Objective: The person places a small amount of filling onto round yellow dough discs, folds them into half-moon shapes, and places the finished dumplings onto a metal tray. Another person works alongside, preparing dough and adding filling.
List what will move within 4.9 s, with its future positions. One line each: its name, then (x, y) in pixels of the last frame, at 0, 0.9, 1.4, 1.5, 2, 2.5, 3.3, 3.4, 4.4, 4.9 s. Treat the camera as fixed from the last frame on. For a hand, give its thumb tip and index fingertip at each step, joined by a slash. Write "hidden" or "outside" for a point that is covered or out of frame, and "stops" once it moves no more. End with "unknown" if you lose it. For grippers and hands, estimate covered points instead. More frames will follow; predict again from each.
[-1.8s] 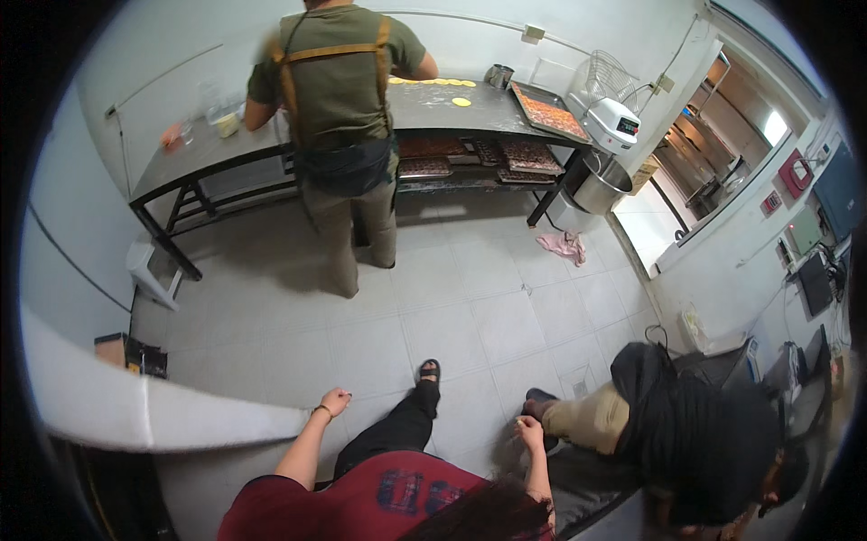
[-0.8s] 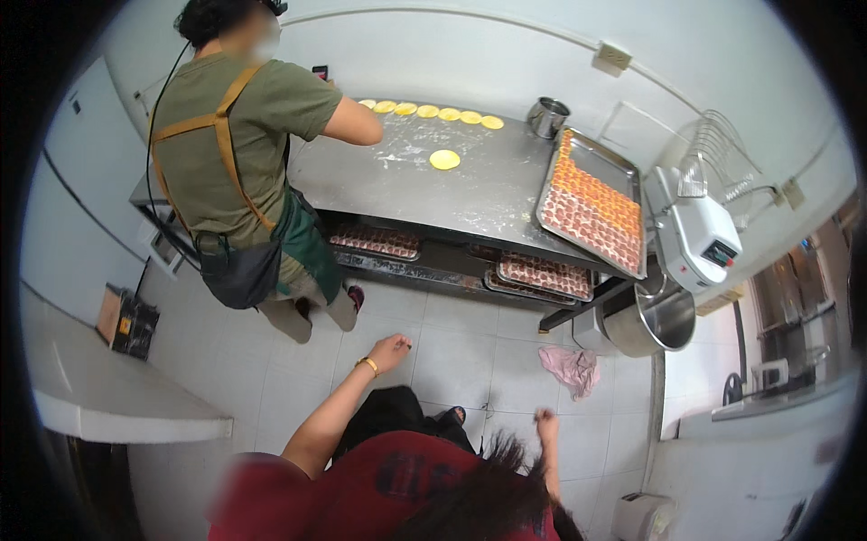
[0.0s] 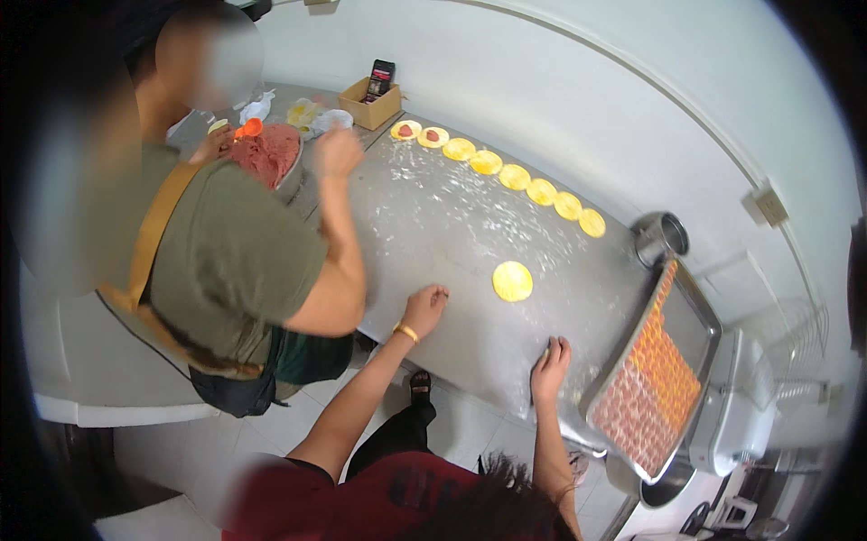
yellow dough disc with meat filling: (405, 131) (404, 130) (440, 176) (483, 218) (557, 385) (565, 399) (555, 397) (555, 397) (568, 398) (574, 394)
left hand: (443, 296)/(444, 296) (387, 142)/(383, 144) (417, 186)/(425, 185) (453, 225)/(463, 226) (522, 366)/(519, 367) (508, 381)/(513, 374) (502, 386)/(508, 378) (503, 386)/(508, 378) (520, 387)/(520, 380) (526, 388)/(528, 378)
right hand: (548, 355)/(554, 339) (546, 376)/(555, 354) (547, 362)/(552, 347) (551, 349)/(552, 339) (537, 380)/(537, 376) (534, 391)/(532, 387) (534, 396)/(542, 391) (536, 396)/(543, 391) (539, 393)/(542, 385) (540, 397)/(546, 385)

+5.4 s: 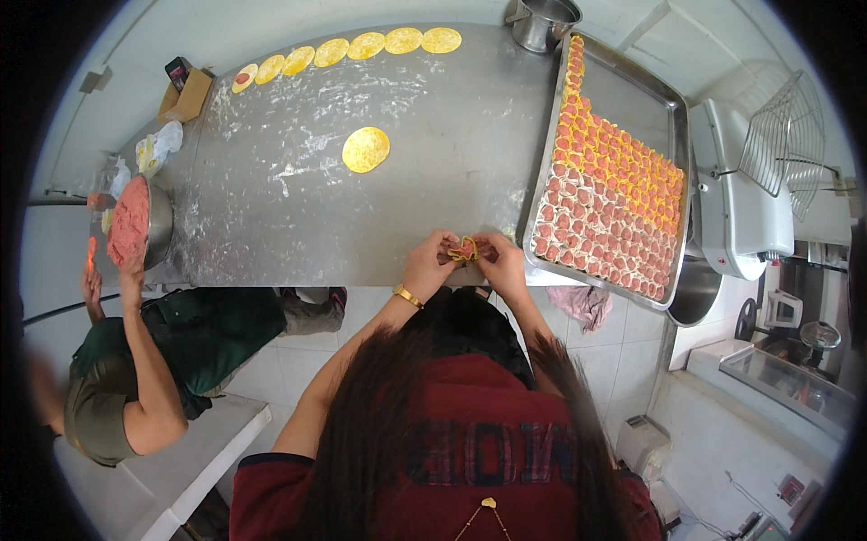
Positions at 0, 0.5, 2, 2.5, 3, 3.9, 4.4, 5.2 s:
yellow dough disc with meat filling: (463, 252) (473, 256) (477, 251) (473, 252) (479, 253) (484, 243) (475, 244) (605, 112)
left hand: (459, 259)/(454, 242) (468, 266)/(466, 246) (473, 263)/(466, 247) (473, 264)/(465, 248) (470, 262)/(470, 243) (477, 251)/(472, 235) (458, 242)/(461, 230) (424, 256)/(426, 247)
right hand: (478, 257)/(476, 238) (489, 259)/(483, 246) (487, 260)/(482, 236) (484, 259)/(478, 242) (488, 258)/(487, 236) (491, 249)/(491, 230) (478, 250)/(475, 231) (603, 116)/(601, 101)

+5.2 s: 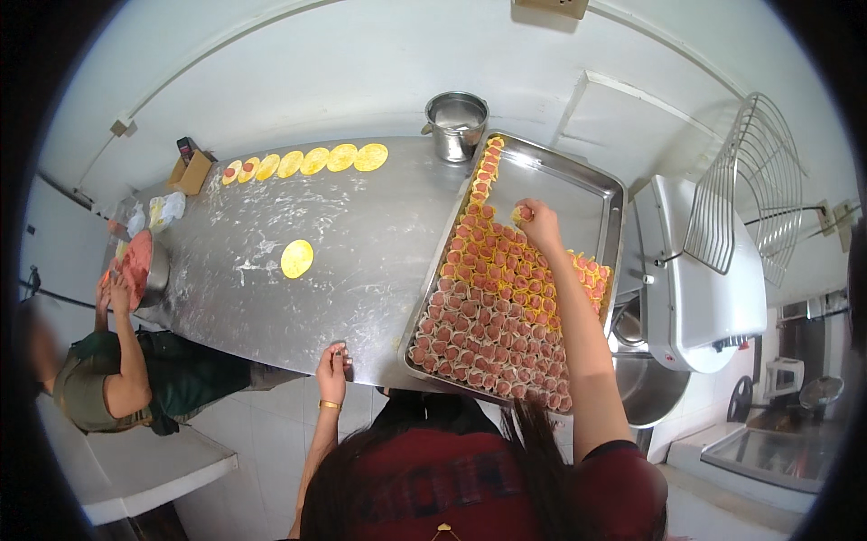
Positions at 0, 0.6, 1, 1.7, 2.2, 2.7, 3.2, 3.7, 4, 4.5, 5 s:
yellow dough disc with meat filling: (520, 215) (506, 204) (506, 214) (509, 216) hidden hidden hidden hidden hidden hidden hidden
yellow dough disc with meat filling: (232, 172) (232, 172) (232, 172) (232, 172) (232, 172) (232, 172) (232, 172) (233, 173) (234, 182) (234, 260) (286, 328)
yellow dough disc with meat filling: (248, 169) (248, 169) (248, 169) (248, 169) (248, 169) (248, 169) (248, 169) (248, 169) (244, 182) (244, 258) (304, 335)
left hand: (338, 352)/(343, 345) (348, 341)/(344, 339) (349, 340)/(346, 340) (349, 339)/(347, 340) (350, 341)/(348, 339) (322, 315)/(323, 311) (253, 211)/(251, 211) (251, 178)/(244, 178) (245, 193)/(241, 193) (252, 277)/(247, 274) (306, 350)/(301, 346)
right hand: (518, 220)/(516, 204) (511, 209)/(504, 198) (510, 220)/(501, 209) (512, 217)/(502, 208) (510, 222)/(506, 222) (516, 221)/(515, 214) (380, 267)/(374, 250) (383, 278)/(377, 256) (382, 276)/(376, 254) (381, 269)/(378, 250) (360, 305)/(355, 292)

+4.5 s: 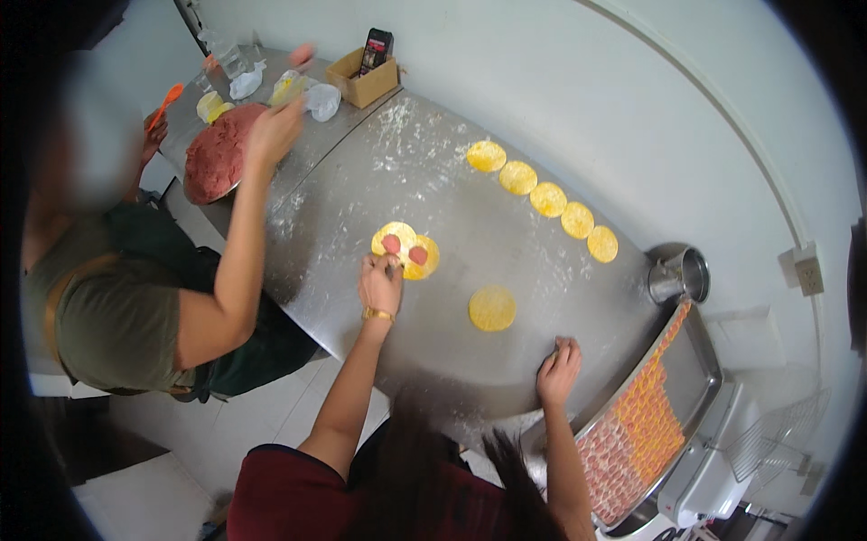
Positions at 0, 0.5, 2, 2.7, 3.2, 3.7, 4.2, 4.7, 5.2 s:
yellow dough disc with meat filling: (394, 242) (435, 370) (433, 377) stops
yellow dough disc with meat filling: (420, 257) (458, 392) (507, 411) (521, 416) (519, 424) (516, 431) (520, 431) (524, 430) (525, 426)
left hand: (399, 269)/(394, 261) (432, 391)/(429, 385) (488, 404)/(495, 389) (504, 414)/(508, 402) (504, 421)/(504, 412) (504, 427)/(506, 414) (509, 429)/(505, 416) (512, 425)/(510, 414) (511, 423)/(514, 412)
right hand: (554, 357)/(562, 339) (520, 382)/(524, 369) (511, 414)/(515, 399) (522, 417)/(529, 401) (519, 424)/(526, 409) (523, 427)/(522, 417) (522, 428)/(522, 419) (530, 428)/(529, 417) (528, 428)/(530, 413)

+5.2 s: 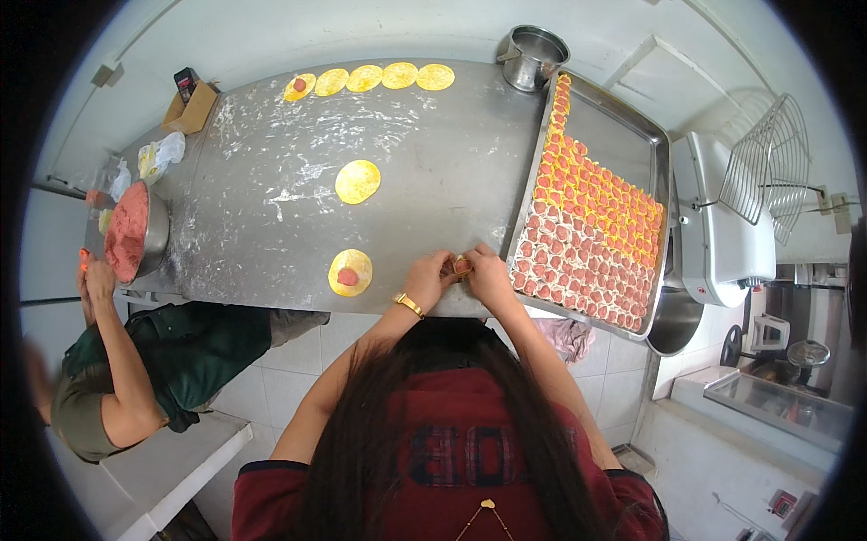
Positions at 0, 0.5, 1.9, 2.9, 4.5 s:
yellow dough disc with meat filling: (461, 266) (462, 263) (579, 154) (575, 149) hidden
left hand: (455, 275)/(450, 262) (456, 267)/(454, 255) (323, 295)/(319, 297) (339, 300)/(334, 303) (337, 280)/(338, 270)
right hand: (475, 271)/(466, 256) (473, 267)/(463, 253) (582, 157)/(576, 147) (587, 155)/(571, 143) (568, 140)/(563, 125)

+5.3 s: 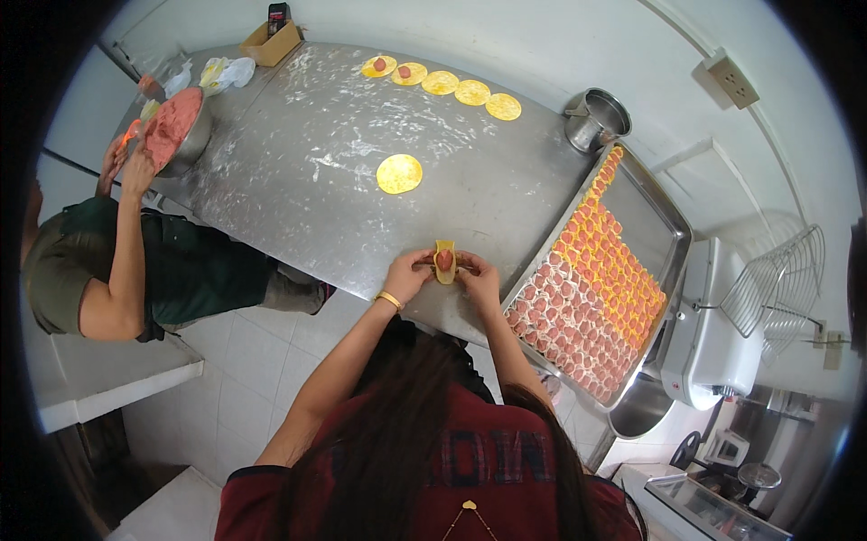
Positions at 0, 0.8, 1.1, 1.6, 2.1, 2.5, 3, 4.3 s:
yellow dough disc with meat filling: (444, 261) (453, 259) (453, 275) (458, 283) (461, 282) (461, 284) (459, 284) (469, 282)
left hand: (428, 266)/(436, 252) (440, 269)/(439, 257) (444, 283)/(439, 272) (458, 291)/(455, 275) (458, 290)/(451, 278) (456, 291)/(450, 279) (455, 289)/(452, 278) (455, 285)/(455, 273)
right hand: (457, 266)/(454, 254) (464, 270)/(465, 255) (463, 281)/(463, 263) (472, 284)/(468, 272) (472, 283)/(469, 273) (471, 287)/(466, 275) (472, 290)/(467, 271) (476, 292)/(474, 269)

